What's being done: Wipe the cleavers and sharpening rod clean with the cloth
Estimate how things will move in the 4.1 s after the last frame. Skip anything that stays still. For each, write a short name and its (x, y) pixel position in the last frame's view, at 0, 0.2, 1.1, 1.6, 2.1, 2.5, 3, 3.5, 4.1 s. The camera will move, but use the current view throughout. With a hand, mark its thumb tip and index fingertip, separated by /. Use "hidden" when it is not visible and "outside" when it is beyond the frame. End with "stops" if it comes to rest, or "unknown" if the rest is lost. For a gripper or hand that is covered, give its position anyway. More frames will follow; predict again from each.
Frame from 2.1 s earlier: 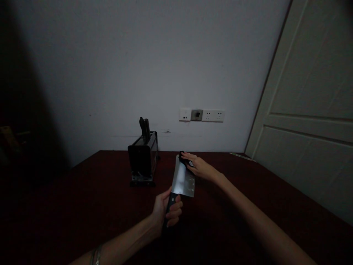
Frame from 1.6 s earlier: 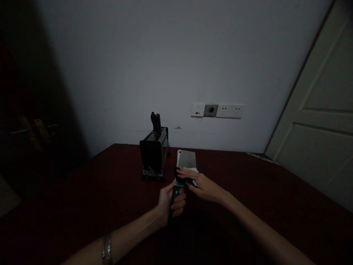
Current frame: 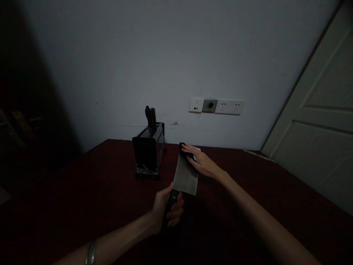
steel cleaver with black handle: (184, 180) (184, 181) (184, 166) (186, 181) (187, 180) (186, 183) (185, 172) (190, 166) (194, 166)
black cloth with white edge: (188, 156) (188, 160) (188, 185) (200, 159) (200, 164) (200, 169) (191, 187) (186, 192) (192, 194)
left hand: (175, 183)/(178, 199) (175, 183)/(178, 200) (174, 182)/(178, 198) (176, 185)/(180, 201) (177, 186)/(181, 201) (182, 200)/(179, 204) (183, 202)/(180, 206) (183, 203)/(182, 206) (185, 207)/(186, 208)
right hand: (188, 159)/(180, 150) (188, 165)/(180, 154) (193, 190)/(180, 181) (202, 159)/(196, 152) unknown

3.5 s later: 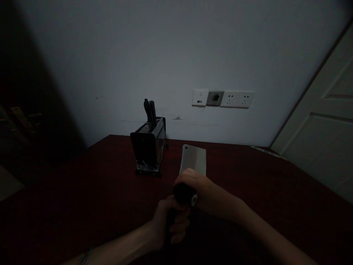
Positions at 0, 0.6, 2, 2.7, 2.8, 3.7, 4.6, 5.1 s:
steel cleaver with black handle: (191, 165) (196, 165) (197, 166) (197, 166) (198, 166) (195, 164) (189, 177) (191, 173)
black cloth with white edge: (185, 194) (192, 197) (193, 198) (191, 200) (195, 200) (193, 200) (210, 176) (224, 165)
left hand: (183, 205)/(181, 208) (185, 210)/(185, 211) (178, 185)/(182, 217) (177, 186)/(181, 221) (178, 185)/(180, 221) (176, 184)/(178, 221) (176, 182)/(184, 204) (177, 181)/(191, 202)
right hand: (190, 194)/(177, 192) (196, 195)/(187, 198) (198, 197)/(186, 198) (195, 197)/(185, 198) (196, 198)/(187, 200) (195, 197)/(187, 199) (212, 175)/(198, 172) (220, 165)/(212, 163)

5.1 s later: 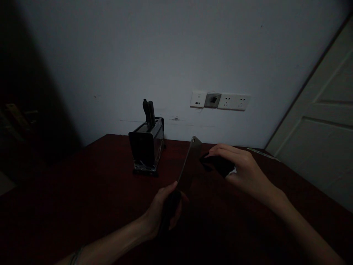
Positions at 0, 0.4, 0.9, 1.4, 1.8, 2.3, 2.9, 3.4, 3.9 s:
black cloth with white edge: (220, 165) (228, 160) (242, 142) (217, 156) (214, 164) (215, 163) (217, 162) (232, 144) (201, 184)
left hand: (174, 180)/(187, 200) (185, 191)/(190, 202) (189, 192)/(188, 200) (190, 193)/(187, 200) (188, 197)/(186, 196) (194, 203)/(188, 199) (194, 201)/(199, 211) (193, 202)/(193, 216) (189, 198)/(190, 211)
right hand: (216, 165)/(208, 162) (224, 161)/(215, 157) (230, 141)/(234, 141) (222, 141)/(213, 146) (208, 148)/(206, 146) (210, 150)/(209, 145) (211, 149)/(210, 143) (229, 140)/(232, 129) (198, 186)/(191, 186)

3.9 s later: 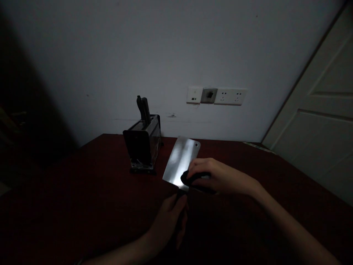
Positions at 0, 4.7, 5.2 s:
steel cleaver with black handle: (179, 169) (186, 157) (181, 153)
black cloth with white edge: (197, 180) hidden (205, 186)
left hand: (186, 195)/(188, 207) (194, 187)/(196, 200) (189, 183)/(192, 194)

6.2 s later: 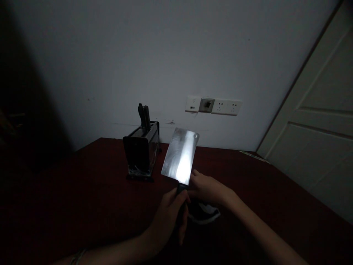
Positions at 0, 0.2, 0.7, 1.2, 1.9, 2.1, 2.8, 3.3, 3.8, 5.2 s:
steel cleaver with black handle: (179, 162) (177, 161) (174, 158) (174, 162) (182, 169) (181, 166) (179, 164) (177, 168) (181, 158) (117, 89)
left hand: (186, 190)/(189, 201) (185, 188)/(188, 198) (192, 200)/(186, 194) (190, 204)/(188, 201) (189, 210)/(192, 205) (189, 207)/(192, 204) (179, 234)/(193, 216) (205, 229)/(214, 232) (187, 141)/(205, 128) (111, 33)/(114, 35)

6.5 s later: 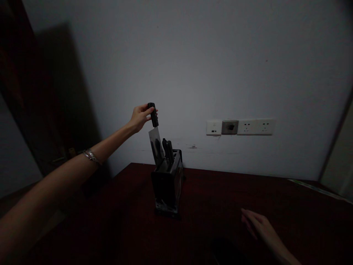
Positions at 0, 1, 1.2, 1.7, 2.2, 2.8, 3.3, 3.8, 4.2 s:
steel cleaver with black handle: (156, 140) (157, 142) (157, 144) (157, 148) (158, 150) (158, 153) (158, 156) (159, 158) (160, 159)
left hand: (154, 109)/(155, 108) (157, 113)/(158, 112) (157, 115)/(158, 114) (158, 119)/(158, 118) (158, 124)/(159, 122) (158, 128)/(159, 126) (159, 132)/(160, 129) (159, 135)/(160, 132) (160, 138)/(161, 134)

